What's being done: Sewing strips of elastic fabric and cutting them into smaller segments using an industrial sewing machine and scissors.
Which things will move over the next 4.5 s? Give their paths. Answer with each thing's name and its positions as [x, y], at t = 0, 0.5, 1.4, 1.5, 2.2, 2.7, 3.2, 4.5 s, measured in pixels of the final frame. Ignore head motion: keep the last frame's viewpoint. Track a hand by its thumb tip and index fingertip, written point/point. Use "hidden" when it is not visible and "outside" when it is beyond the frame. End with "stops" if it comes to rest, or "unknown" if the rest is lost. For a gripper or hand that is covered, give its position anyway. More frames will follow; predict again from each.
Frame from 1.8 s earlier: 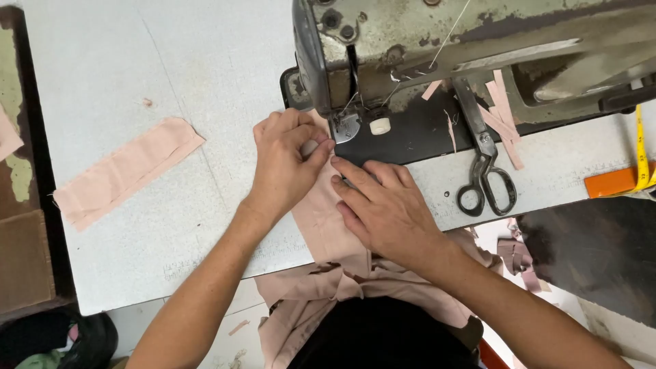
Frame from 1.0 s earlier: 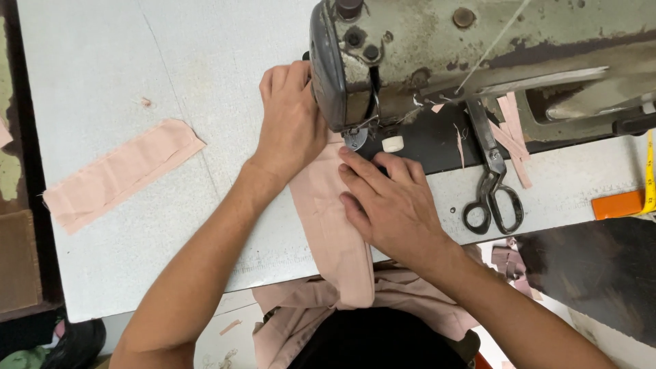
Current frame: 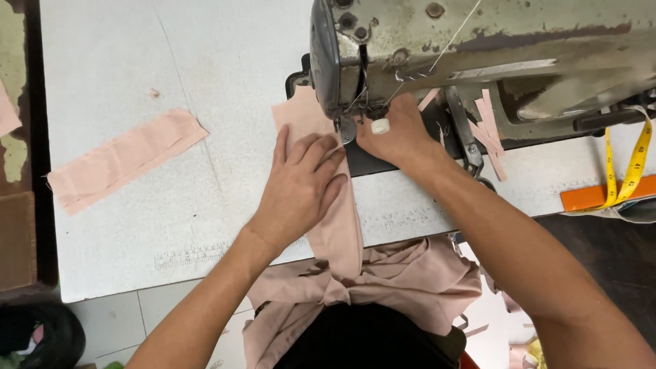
pink fabric panel with stitched strip: [330, 179] [325, 178] [305, 177] [304, 176] [306, 181] [316, 184] [318, 178] [310, 140]
left hand: [346, 178]/[345, 151] [340, 189]/[341, 162] [289, 223]/[282, 219] [280, 220]/[271, 214] [295, 226]/[294, 235] [327, 251]/[334, 247] [346, 196]/[346, 167] [342, 203]/[347, 176]
right hand: [357, 118]/[380, 133] [361, 268]/[372, 274] [322, 173]/[325, 176] [318, 169]/[329, 174] [322, 172]/[326, 180] [338, 237]/[334, 235] [351, 253]/[342, 247] [341, 251]/[344, 208]

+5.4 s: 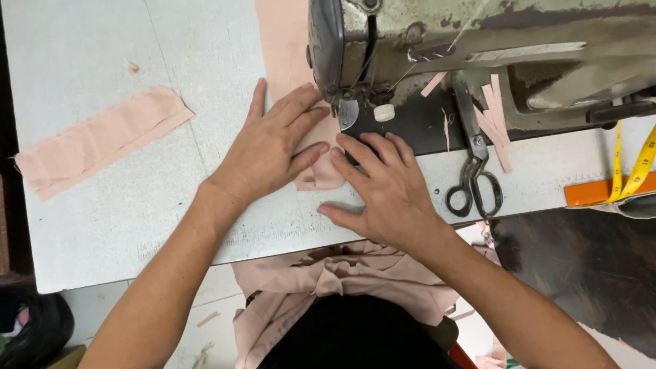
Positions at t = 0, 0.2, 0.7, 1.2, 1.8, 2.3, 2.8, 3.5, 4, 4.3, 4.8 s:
pink fabric panel with stitched strip: [295, 80] [291, 68] [290, 74] [289, 79] [285, 70] [283, 56] [282, 54] [279, 48] [275, 51] stops
left hand: [327, 147]/[326, 107] [323, 140]/[322, 96] [324, 172]/[317, 171] [320, 168]/[315, 166] [337, 162]/[339, 147] [333, 166]/[337, 143] [322, 158]/[318, 148] [323, 143]/[315, 143] [316, 145]/[309, 148] [318, 146]/[310, 145] [312, 156]/[300, 159]
right hand: [318, 208]/[333, 157] [318, 202]/[331, 147] [332, 169]/[331, 163] [330, 163]/[328, 162] [337, 192]/[335, 180] [343, 192]/[333, 163] [340, 168]/[331, 144] [330, 139]/[329, 134] [325, 142]/[329, 136] [328, 137]/[331, 134] [332, 148]/[328, 144]

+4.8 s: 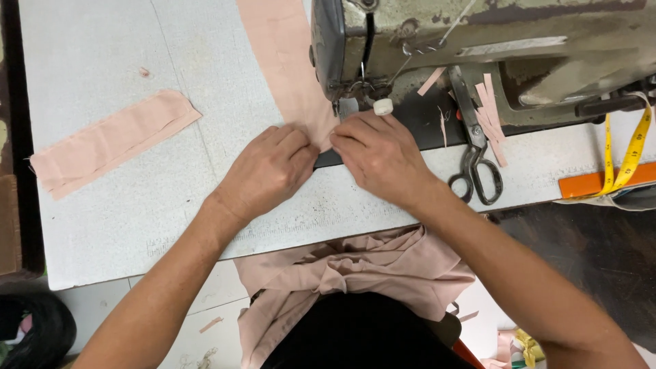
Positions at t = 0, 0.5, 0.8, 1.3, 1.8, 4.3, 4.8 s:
pink fabric panel with stitched strip: [283, 57] [281, 42] [277, 42] [260, 58] [242, 81] [201, 161] [256, 208]
large metal scissors: [476, 139] [476, 139] [476, 139] [476, 139] [476, 139] [476, 139] [460, 158]
left hand: [317, 154]/[305, 157] [331, 139]/[332, 137] [331, 133]/[335, 130] [329, 135]/[334, 120] [336, 121]/[333, 106] [312, 126]/[289, 75] [251, 188]/[244, 156]
right hand: [336, 145]/[332, 141] [339, 168]/[332, 144] [340, 165]/[335, 136] [342, 163]/[335, 123] [376, 160]/[384, 121] outside [471, 198]/[482, 154]

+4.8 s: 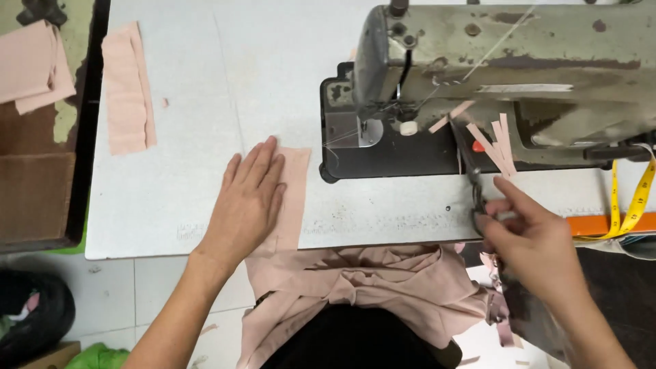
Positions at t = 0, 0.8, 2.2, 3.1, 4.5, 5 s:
pink fabric panel with stitched strip: [285, 205] [276, 179] [287, 174] [285, 176] [275, 171] [273, 171]
large metal scissors: [475, 184] [386, 246] [439, 264] [367, 267] [342, 243] [326, 224]
left hand: [283, 186]/[281, 157] [258, 123]/[247, 98] [276, 204]/[258, 165] [298, 224]/[279, 186] [289, 209]/[262, 164] [290, 209]/[259, 161]
right hand: [482, 220]/[495, 182] [406, 279]/[394, 245] [454, 300]/[451, 260] [377, 314]/[378, 305] [346, 285]/[351, 284] [327, 263]/[338, 273]

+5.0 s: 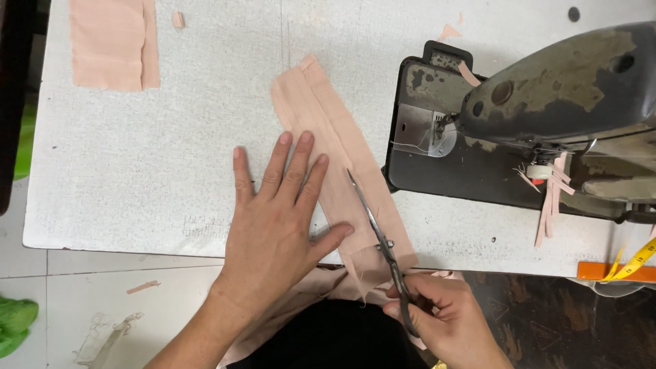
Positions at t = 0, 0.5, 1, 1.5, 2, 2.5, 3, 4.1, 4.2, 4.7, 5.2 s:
pink fabric panel with stitched strip: [340, 172] [341, 176] [340, 179] [340, 177] [319, 153] [314, 205] [311, 199] [328, 181] [327, 174] [327, 180] [333, 196]
large metal scissors: [384, 246] [381, 231] [377, 219] [365, 201] [396, 296] [392, 279] [387, 275] [418, 334] [408, 336] [385, 287] [388, 285]
left hand: [355, 226]/[324, 156] [354, 226]/[325, 154] [353, 226]/[322, 154] [355, 226]/[323, 153] [316, 185]/[318, 174] [345, 238]/[329, 218] [339, 231]/[328, 217] [325, 226]/[317, 177] [325, 223]/[311, 173] [339, 249]/[311, 179] [347, 264]/[321, 195]
right hand: [388, 297]/[390, 304] [391, 289]/[380, 289] [376, 275]/[392, 290] [357, 256]/[406, 271] [418, 356]/[403, 360] [397, 323]/[385, 330] [385, 322]/[386, 338] outside outside [388, 344]/[387, 348] [392, 344]/[393, 348]

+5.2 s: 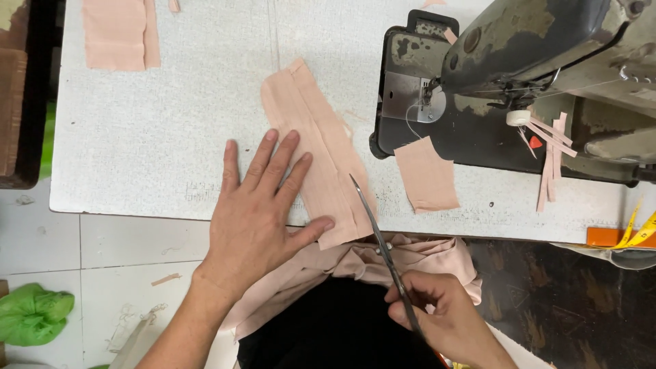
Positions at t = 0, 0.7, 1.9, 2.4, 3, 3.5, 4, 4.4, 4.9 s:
pink fabric panel with stitched strip: [320, 156] [328, 165] [325, 168] [325, 165] [325, 163] [318, 175] [314, 180] [316, 179] [330, 188]
large metal scissors: [384, 249] [382, 240] [370, 203] [362, 180] [358, 163] [372, 173] [381, 178] [382, 176] [443, 245]
squarish pink fabric offcut: [427, 176] [427, 176] [427, 176] [427, 176] [427, 176] [427, 176] [427, 176] [427, 176] [464, 197]
long thin pink fabric trimming: hidden hidden hidden hidden hidden [366, 177] [366, 177] [366, 177] [415, 215]
left hand: [336, 220]/[309, 156] [336, 205]/[308, 146] [335, 202]/[312, 156] [335, 201]/[311, 154] [335, 200]/[311, 155] [319, 182]/[307, 162] [304, 188]/[306, 174] [307, 188]/[309, 172] [320, 196]/[324, 177]
right hand: [388, 304]/[391, 309] [385, 291]/[389, 306] [369, 256]/[385, 274] [358, 230]/[383, 250] [355, 216]/[379, 233] [373, 224]/[391, 235] [388, 233]/[412, 240] [383, 224]/[420, 234] [444, 275]/[448, 304]

